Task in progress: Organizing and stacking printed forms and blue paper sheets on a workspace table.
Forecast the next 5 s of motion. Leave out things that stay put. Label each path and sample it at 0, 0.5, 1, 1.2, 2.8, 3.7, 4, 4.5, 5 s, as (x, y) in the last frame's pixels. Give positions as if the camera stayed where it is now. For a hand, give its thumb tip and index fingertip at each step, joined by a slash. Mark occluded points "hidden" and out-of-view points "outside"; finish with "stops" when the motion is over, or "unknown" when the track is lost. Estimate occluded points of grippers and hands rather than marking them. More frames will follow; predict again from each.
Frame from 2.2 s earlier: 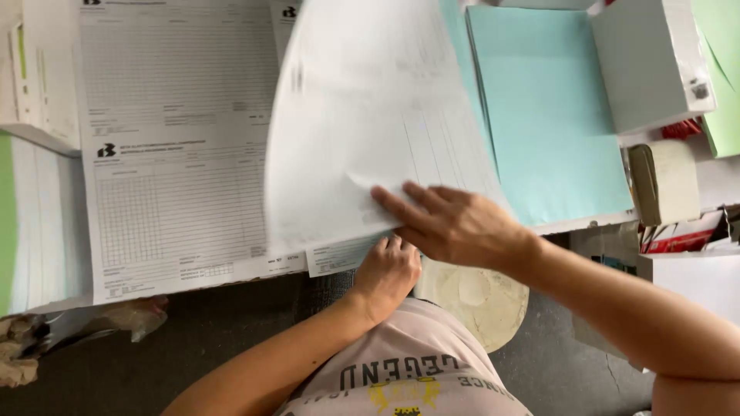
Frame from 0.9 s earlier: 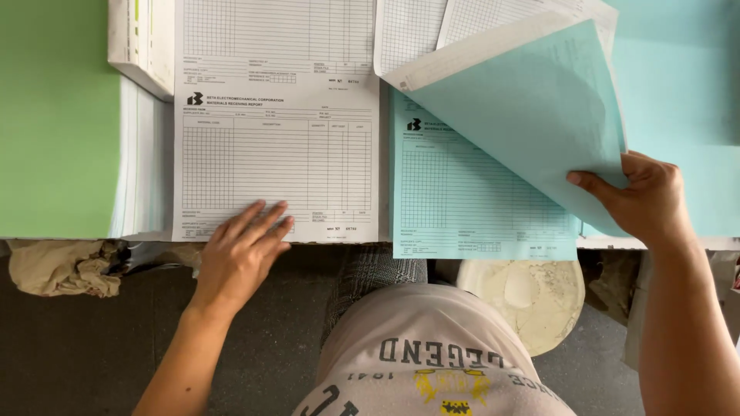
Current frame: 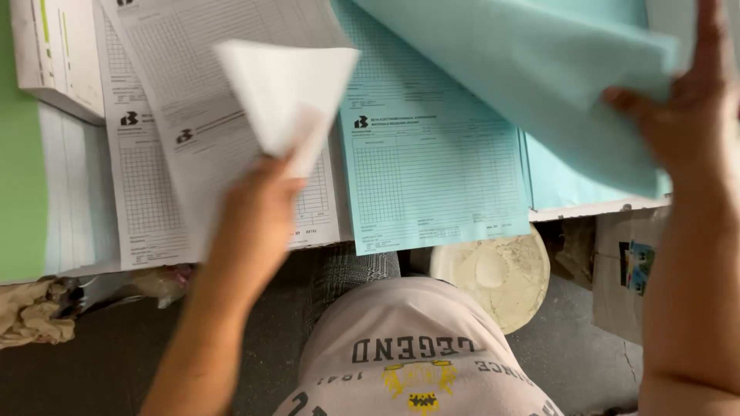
bundle of white and blue forms: (543, 75) (407, 83) (433, 101) (442, 81) (567, 43) (420, 85) (466, 72) (468, 70) (540, 2)
white printed form: (237, 121) (374, 219) hidden hidden hidden hidden hidden hidden hidden
white printed form: (150, 214) (150, 214) (150, 214) (150, 214) (357, 114) hidden hidden hidden hidden
white printed form: hidden hidden hidden hidden (179, 151) (179, 151) (211, 121) (215, 131) (337, 104)
left hand: (310, 181)/(319, 143) (425, 237)/(429, 227) (448, 219)/(454, 203) (360, 248)/(373, 222) (414, 206)/(426, 186) (424, 211)/(428, 191) (259, 261)/(255, 231) (203, 219)/(197, 202) (411, 201)/(423, 186)
right hand: (609, 91)/(660, 25) (471, 161)/(456, 154) (479, 191)/(466, 181) (501, 164)/(499, 151) (584, 92)/(591, 24) (479, 171)/(476, 159) (523, 142)/(533, 131) (527, 132)/(542, 106) (584, 27)/outside

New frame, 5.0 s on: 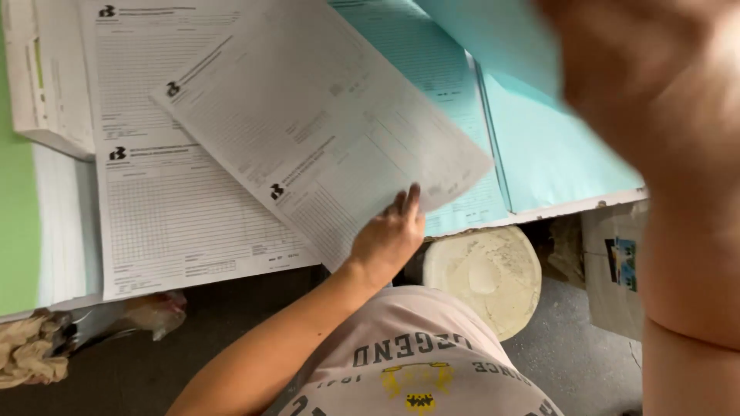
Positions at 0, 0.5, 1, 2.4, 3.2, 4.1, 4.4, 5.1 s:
bundle of white and blue forms: (497, 40) (397, 106) (401, 103) (550, 56) (408, 119) (460, 99) (534, 67) (395, 101)
white printed form: (324, 133) (343, 238) hidden hidden hidden hidden hidden hidden
white printed form: (173, 196) (173, 196) (173, 196) (267, 134) (346, 238) hidden hidden hidden
white printed form: hidden hidden hidden (199, 234) (199, 234) (229, 150) (264, 135) (343, 212)
left hand: (401, 219)/(412, 203) (416, 230)/(415, 226) (428, 221)/(423, 212) (350, 206)/(374, 166) (450, 242)/(425, 239) (203, 233)/(193, 224) (349, 210)/(362, 184) (427, 239)/(421, 224)
right hand: (538, 61)/outside (451, 216)/(422, 207) (452, 201)/(444, 186) (616, 44)/(616, 20) (451, 242)/(437, 206) (520, 152)/(525, 129) (540, 86)/(544, 35) (449, 202)/(436, 192)

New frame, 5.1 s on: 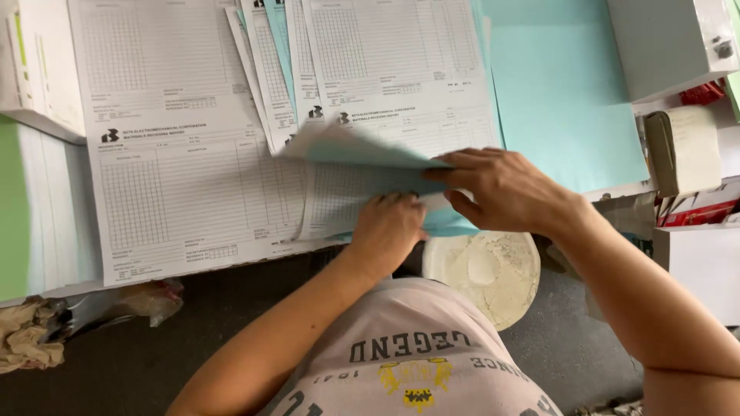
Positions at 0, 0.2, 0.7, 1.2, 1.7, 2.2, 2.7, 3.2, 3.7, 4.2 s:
bundle of white and blue forms: (387, 92) (392, 98) (401, 104) (404, 99) (402, 116) (419, 110) (537, 28) (387, 121) (354, 132) (389, 112)
white printed form: (185, 139) (185, 139) (185, 139) (185, 139) (192, 150) (202, 159) (330, 149) (327, 243) hidden hidden
left hand: (422, 234)/(416, 219) (432, 228)/(419, 221) (412, 229)/(433, 208) (385, 282)/(404, 269) (247, 256)/(243, 247) (207, 228)/(204, 219) (380, 245)/(392, 231) (405, 254)/(407, 241) (412, 243)/(452, 224) (415, 238)/(416, 228)
right hand: (444, 196)/(431, 186) (439, 223)/(430, 189) (446, 205)/(441, 195) (465, 145)/(464, 138) (458, 163)/(440, 154) (476, 158)/(464, 146) (530, 104)/(523, 65) (438, 211)/(432, 204) (449, 197)/(429, 173) (452, 216)/(433, 198)

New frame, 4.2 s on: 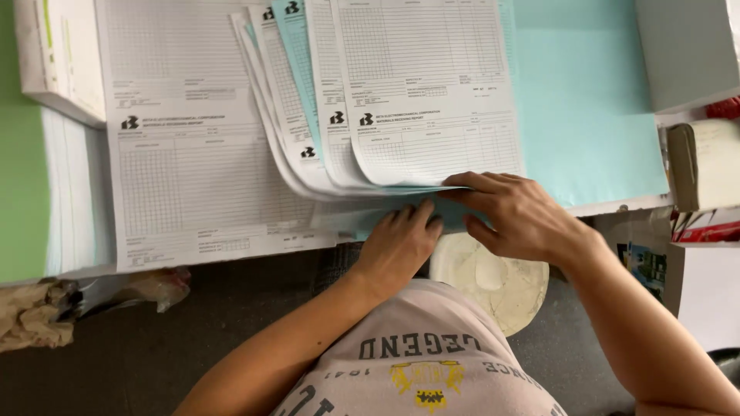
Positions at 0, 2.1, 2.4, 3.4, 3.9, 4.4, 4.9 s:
bundle of white and blue forms: (405, 110) (551, 43) (403, 113) (390, 96) (443, 79) (455, 87) (437, 88)
white printed form: (197, 133) (298, 124) hidden hidden hidden hidden hidden
white printed form: hidden (196, 130) (196, 130) (196, 130) (201, 135) (218, 147) (346, 131)
left hand: (425, 237)/(426, 227) (396, 214)/(410, 196) (419, 229)/(418, 223) (446, 194)/(440, 192) (259, 271)/(254, 242) (219, 236)/(212, 231) (404, 222)/(419, 203)
right hand: (464, 217)/(445, 198) (660, 56)/outside (441, 208)/(426, 189) (466, 195)/(453, 171) (524, 151)/(537, 143) (532, 145)/(548, 129) unknown

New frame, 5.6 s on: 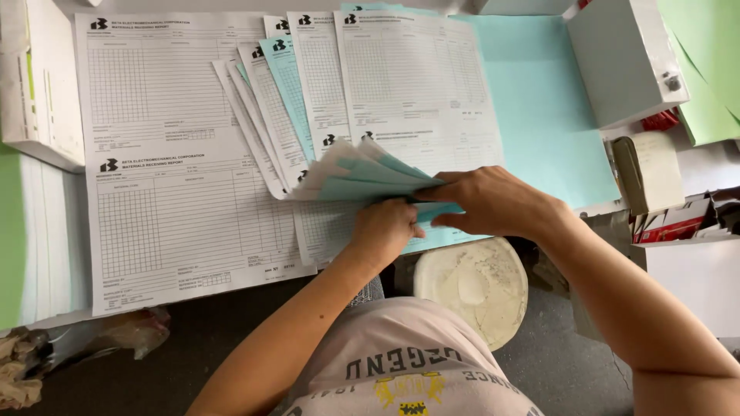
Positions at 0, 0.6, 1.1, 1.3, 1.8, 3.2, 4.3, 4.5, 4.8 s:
bundle of white and blue forms: (382, 116) (423, 103) (412, 114) (413, 119) (515, 66) (343, 29) (344, 187) (348, 185) (352, 184)
white printed form: (179, 162) (187, 170) (192, 178) (209, 178) (294, 142) hidden hidden hidden hidden
left hand: (423, 231)/(408, 225) (293, 289)/(282, 255) (247, 288)/(236, 284) (196, 257)/(189, 252) (391, 216)/(402, 196) (468, 234)/(493, 224) (167, 215)/(158, 180) (184, 206)/(180, 184) (218, 195)/(206, 190)
right hand: (436, 225)/(416, 199) (483, 176)/(490, 166) (480, 183)/(488, 171) (480, 185)/(487, 172) (572, 95)/(574, 44) (460, 117)/(448, 93) (462, 176)/(456, 166) (469, 172)/(464, 165) (466, 175)/(462, 168)

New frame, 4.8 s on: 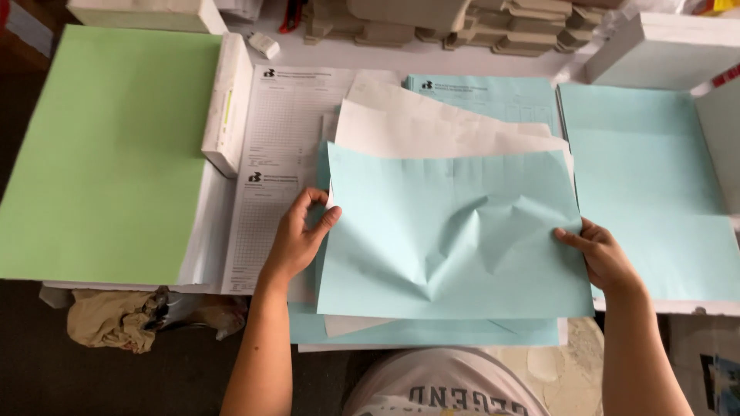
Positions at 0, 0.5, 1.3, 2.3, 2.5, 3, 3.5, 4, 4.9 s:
bundle of white and blue forms: (445, 220) (445, 217) (463, 215) (467, 213) (444, 210) (445, 212) (452, 137) (504, 214) (483, 206)
left hand: (341, 207)/(331, 202) (301, 217)/(288, 212) (313, 224)/(310, 225) (287, 211)/(259, 193) (312, 199)/(285, 181) (376, 222)/(366, 166) (333, 248)/(286, 212) (327, 256)/(288, 228) (335, 242)/(276, 199)
right hand: (559, 230)/(554, 224) (559, 239)/(604, 190) (578, 230)/(581, 216) (589, 238)/(593, 214) (559, 234)/(565, 214) (521, 224)/(521, 201) (626, 249)/(707, 233) (635, 260)/(679, 237) (612, 254)/(630, 229)

